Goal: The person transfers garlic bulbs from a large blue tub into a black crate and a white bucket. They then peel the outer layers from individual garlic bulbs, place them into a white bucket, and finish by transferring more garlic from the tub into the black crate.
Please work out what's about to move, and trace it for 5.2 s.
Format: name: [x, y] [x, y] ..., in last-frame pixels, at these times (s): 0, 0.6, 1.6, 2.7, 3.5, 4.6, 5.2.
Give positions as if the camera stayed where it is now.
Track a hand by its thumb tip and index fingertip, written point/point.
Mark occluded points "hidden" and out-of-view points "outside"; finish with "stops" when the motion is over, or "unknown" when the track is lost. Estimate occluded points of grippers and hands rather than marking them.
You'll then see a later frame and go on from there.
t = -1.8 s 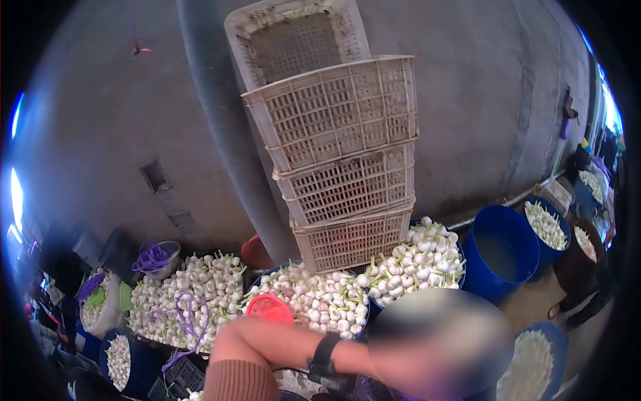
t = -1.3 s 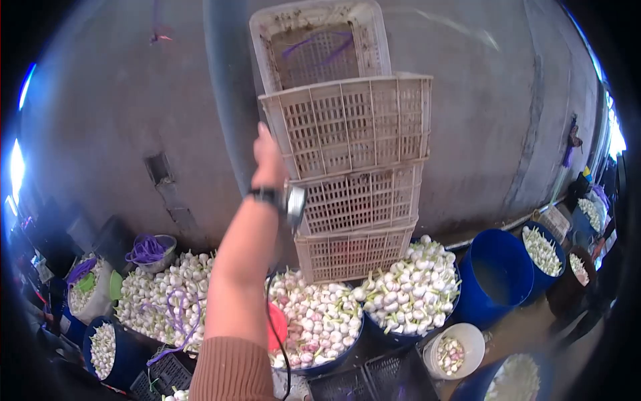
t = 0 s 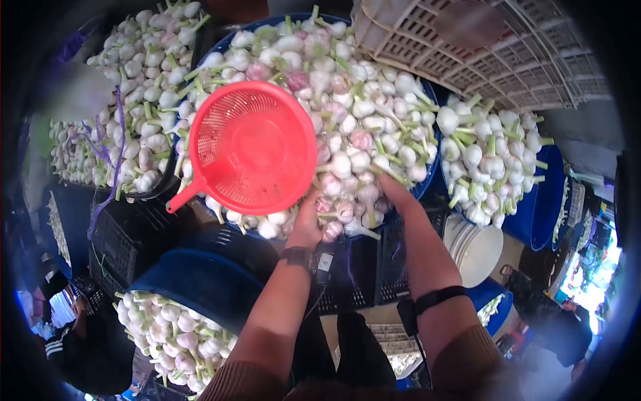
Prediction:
handful of garlic bulbs: [349, 200] [348, 206] [344, 262] [344, 262] hidden hidden hidden
handful of garlic bulbs: hidden hidden hidden [345, 209] [349, 268] hidden hidden
left hand: [317, 187]/[328, 186] [316, 189]/[331, 188] [318, 243]/[309, 240] [321, 185]/[336, 187] [335, 277]/[329, 273] [344, 254]/[345, 246] [378, 260]/[373, 251]
right hand: [372, 168]/[371, 167] [375, 170]/[359, 177] [398, 224]/[397, 217] [364, 175]/[349, 181] [363, 276]/[360, 270] [355, 289]/[347, 288] [397, 271]/[400, 262]

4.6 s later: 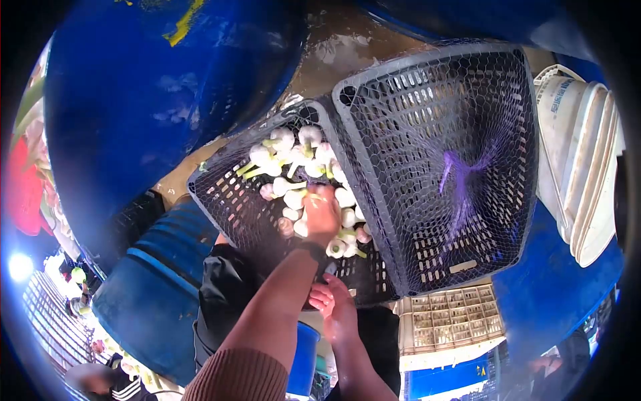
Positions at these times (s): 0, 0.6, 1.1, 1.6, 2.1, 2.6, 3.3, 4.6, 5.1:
handful of garlic bulbs: hidden hidden [117, 102] [93, 114] [19, 196] outside [154, 281] [154, 281] hidden
left hand: [332, 201]/[329, 186] [94, 310]/[81, 277] [42, 131]/[76, 107] [35, 157]/[55, 122] unknown
right hand: [331, 283]/[323, 277] [293, 332]/[320, 289] unknown

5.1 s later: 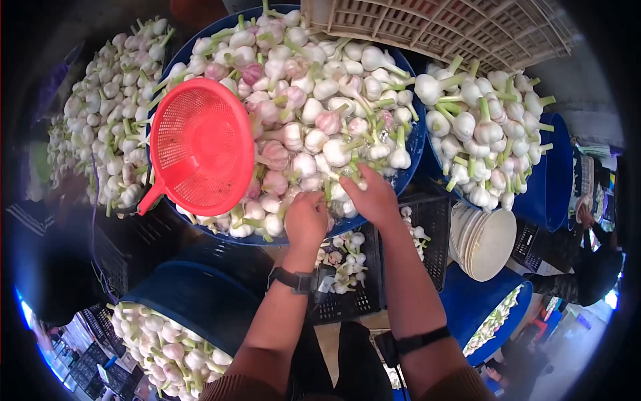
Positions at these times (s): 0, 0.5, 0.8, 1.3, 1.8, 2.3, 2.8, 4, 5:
handful of garlic bulbs: hidden hidden hidden [337, 193] [322, 200] [339, 209] [430, 250] hidden hidden
handful of garlic bulbs: hidden hidden hidden hidden hidden hidden hidden [391, 240] [404, 285]
left hand: [321, 207]/[318, 195] [236, 263]/[213, 249] [304, 224]/[284, 204] [309, 174]/[304, 185] [290, 178]/[305, 175] [298, 194]/[312, 175] [423, 267]/[402, 245] [372, 248]/[374, 225] [336, 200]/[314, 185]
right hand: [346, 184]/[365, 167] [311, 230]/[317, 212] [332, 214]/[332, 210] [365, 172]/[373, 166] [337, 162]/[326, 167] [368, 185]/[362, 173] [462, 265]/[455, 263] [393, 251]/[404, 228] [419, 274]/[409, 273]

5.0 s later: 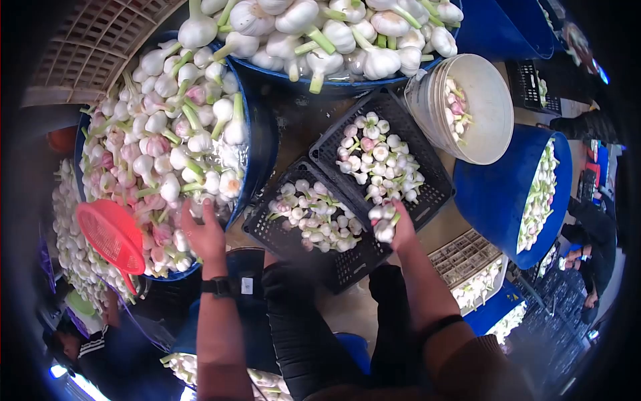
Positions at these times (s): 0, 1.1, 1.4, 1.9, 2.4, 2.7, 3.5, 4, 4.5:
left hand: [207, 201]/[187, 201] [179, 209]/[175, 199] [179, 208]/[174, 198] [167, 204]/[162, 195] [398, 303]/[390, 296] [420, 315]/[416, 315] [444, 281]/[441, 283] [460, 251]/[456, 250] [450, 264]/[443, 269]
right hand: [394, 198]/[384, 203] [378, 147]/[379, 147] [378, 145]/[378, 144] [428, 255]/[428, 253] [426, 330]/[424, 329] [425, 335]/[424, 333] [426, 312]/[417, 313] [442, 303]/[436, 304] [493, 274]/[488, 277]

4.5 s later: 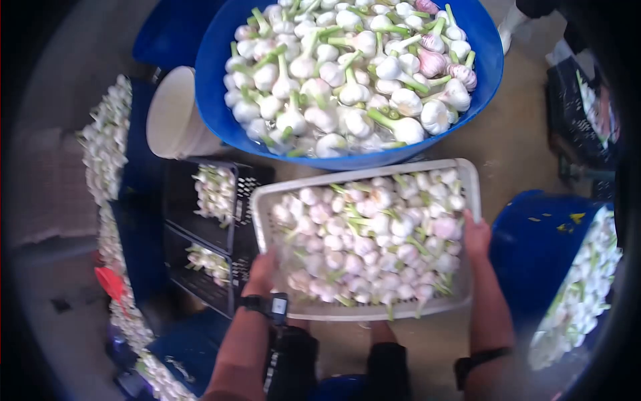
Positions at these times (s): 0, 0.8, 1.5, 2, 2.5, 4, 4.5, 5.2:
black plastic crate: [212, 200] [212, 200] [208, 196] [213, 204] [181, 215] [493, 329] [491, 305] [491, 305]
beige crate of garlic: [367, 241] [415, 205] stops
left hand: [277, 246]/[280, 258] [220, 292]/[226, 292] [168, 247]/[168, 247] [181, 198]/[187, 201] [147, 211]/[156, 213] [470, 326]/[468, 330] [458, 316]/[459, 311] [270, 193]/[265, 197]
right hand: [467, 212]/[472, 224] [293, 257]/[304, 232] [228, 223]/[237, 216] [222, 234]/[233, 225] [203, 271]/[213, 257] [501, 359]/[504, 355] [483, 322]/[485, 320] [389, 242]/[394, 230]

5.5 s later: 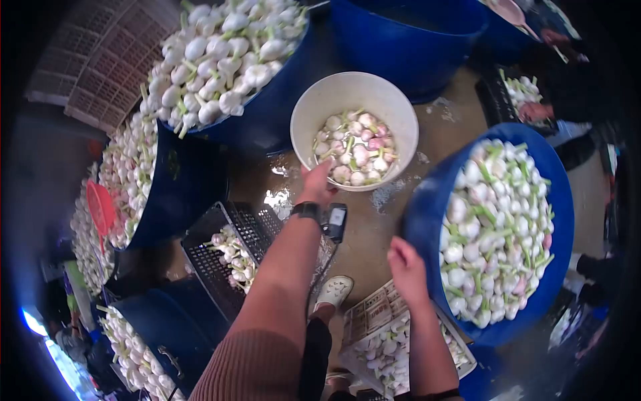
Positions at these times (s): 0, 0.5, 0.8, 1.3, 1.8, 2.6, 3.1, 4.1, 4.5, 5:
white bucket: [354, 130] [337, 187] [334, 201] stops
handful of pinkish garlic bulbs: hidden hidden [322, 198] [337, 206] [314, 188] [413, 365] outside hidden hidden hidden
left hand: [328, 165]/[319, 162] [333, 243]/[315, 235] [331, 263]/[321, 256] [334, 262]/[322, 255] [333, 260]/[314, 254] [411, 377]/[410, 368] outside outside outside outside
right hand: [390, 257]/[395, 245] [326, 169]/[337, 155] [307, 195]/[317, 165] [309, 194]/[318, 190] [320, 167]/[312, 170] [434, 353]/[428, 349] outside outside outside outside

